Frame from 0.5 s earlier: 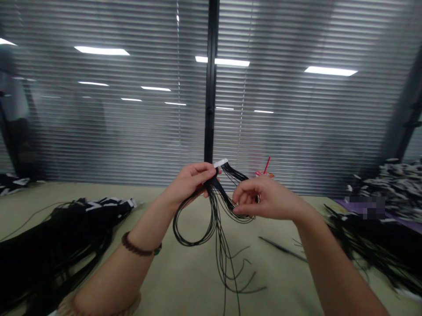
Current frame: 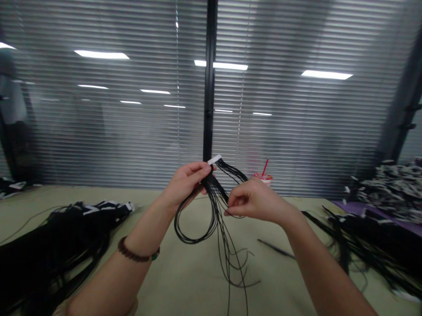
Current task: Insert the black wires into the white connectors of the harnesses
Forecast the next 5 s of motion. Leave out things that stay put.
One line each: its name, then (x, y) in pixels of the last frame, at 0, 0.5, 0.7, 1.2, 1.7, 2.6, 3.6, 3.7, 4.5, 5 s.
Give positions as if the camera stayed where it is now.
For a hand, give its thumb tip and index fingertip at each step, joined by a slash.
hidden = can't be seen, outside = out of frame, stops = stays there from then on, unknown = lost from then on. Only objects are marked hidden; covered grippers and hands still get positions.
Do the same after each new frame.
black wire harness with white connectors: (209, 183) (208, 183) (207, 184) (209, 187) (217, 202) (204, 294) (205, 295) (205, 295) (206, 286) (204, 283)
left hand: (214, 168)/(216, 170) (212, 169)/(214, 171) (213, 171)/(213, 174) (215, 174)/(216, 176) (220, 189)/(223, 188) (203, 274)/(208, 273) (201, 279)/(207, 281) (201, 280)/(207, 281) (202, 275)/(209, 271) (202, 270)/(209, 270)
right hand: (228, 212)/(233, 212) (238, 217)/(235, 214) (245, 205)/(240, 204) (240, 214)/(234, 211) (230, 222)/(237, 232) (216, 302)/(225, 313) outside outside (217, 294)/(218, 302) (226, 274)/(219, 277)

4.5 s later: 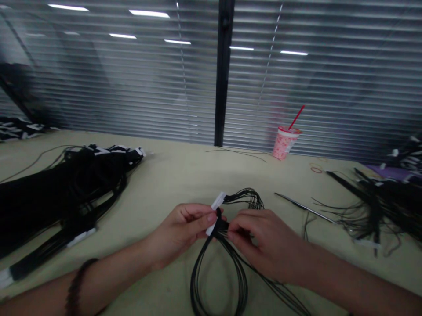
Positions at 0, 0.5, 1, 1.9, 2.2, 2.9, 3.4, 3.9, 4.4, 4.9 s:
black wire harness with white connectors: (220, 228) (218, 226) (218, 225) (206, 235) stops
left hand: (216, 219)/(224, 216) (215, 215)/(223, 215) (215, 210)/(222, 209) (213, 207)/(215, 220) (214, 207)/(214, 223) (213, 207)/(214, 225) stops
right hand: (232, 236)/(232, 242) (244, 222)/(236, 224) (374, 140)/(340, 134) (228, 224)/(229, 235) (228, 224)/(228, 237) (228, 224)/(228, 236) (222, 223)/(220, 231) (222, 222)/(223, 235) (222, 220)/(222, 236) (222, 219)/(222, 232)

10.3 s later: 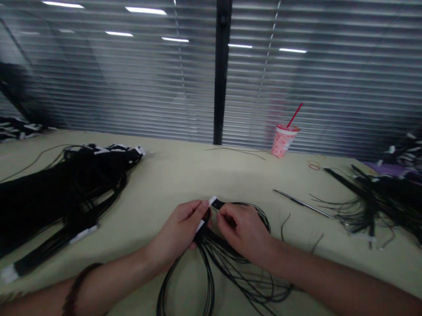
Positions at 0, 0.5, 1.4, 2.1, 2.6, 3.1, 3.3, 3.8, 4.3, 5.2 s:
black wire harness with white connectors: (204, 233) (205, 236) (196, 223) (201, 224) (201, 226) (202, 228) (201, 228) (201, 225) (201, 223) (204, 231)
left hand: (213, 202)/(212, 222) (215, 204)/(213, 225) (200, 191)/(203, 212) (207, 195)/(211, 205) (206, 194)/(211, 206) (205, 196)/(212, 207) (206, 196)/(212, 211) (206, 194)/(212, 209) (206, 194)/(210, 209) (211, 201)/(217, 218)
right hand: (221, 217)/(224, 227) (219, 219)/(222, 228) (238, 212)/(246, 211) (237, 188)/(246, 193) (243, 220)/(240, 197) (219, 241)/(221, 253) (227, 242)/(224, 252) (267, 244)/(282, 255) (228, 243)/(230, 260) (209, 241)/(212, 250)

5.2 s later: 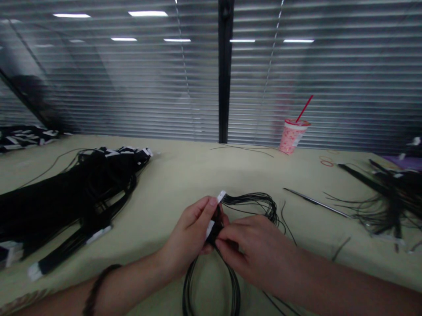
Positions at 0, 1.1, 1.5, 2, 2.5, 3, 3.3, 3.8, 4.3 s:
left hand: (221, 201)/(227, 219) (220, 200)/(225, 214) (216, 197)/(222, 211) (217, 199)/(221, 215) (218, 200)/(223, 218) (218, 200)/(224, 217) (217, 200)/(223, 219) (223, 204)/(227, 223) (220, 200)/(224, 217)
right hand: (220, 243)/(223, 251) (251, 259)/(238, 257) (339, 128)/(320, 140) (243, 194)/(242, 197) (234, 223)/(233, 232) (235, 222)/(235, 230) (237, 223)/(237, 232) (230, 223)/(231, 231) (240, 213)/(238, 200)

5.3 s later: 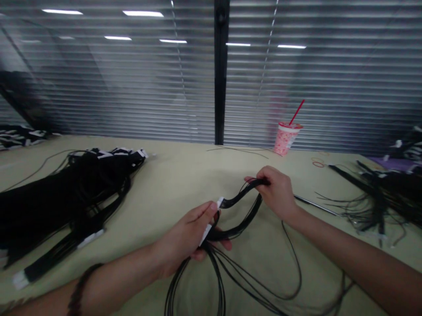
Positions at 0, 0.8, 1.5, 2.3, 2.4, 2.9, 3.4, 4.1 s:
black wire harness with white connectors: (212, 234) (211, 223) (212, 221) (212, 222) (212, 222) (211, 221) (207, 228) (208, 230)
left hand: (220, 203)/(223, 217) (213, 197)/(219, 212) (216, 200)/(215, 211) (215, 201)/(216, 212) (215, 200)/(216, 211) (212, 198)/(216, 212) (209, 199)/(213, 219) (213, 202)/(215, 223)
right hand: (246, 178)/(259, 185) (227, 234)/(231, 245) (238, 230)/(243, 242) (266, 184)/(260, 182) (274, 176)/(267, 165) (310, 122)/(304, 119) (227, 214)/(231, 223) (226, 228)/(235, 236)

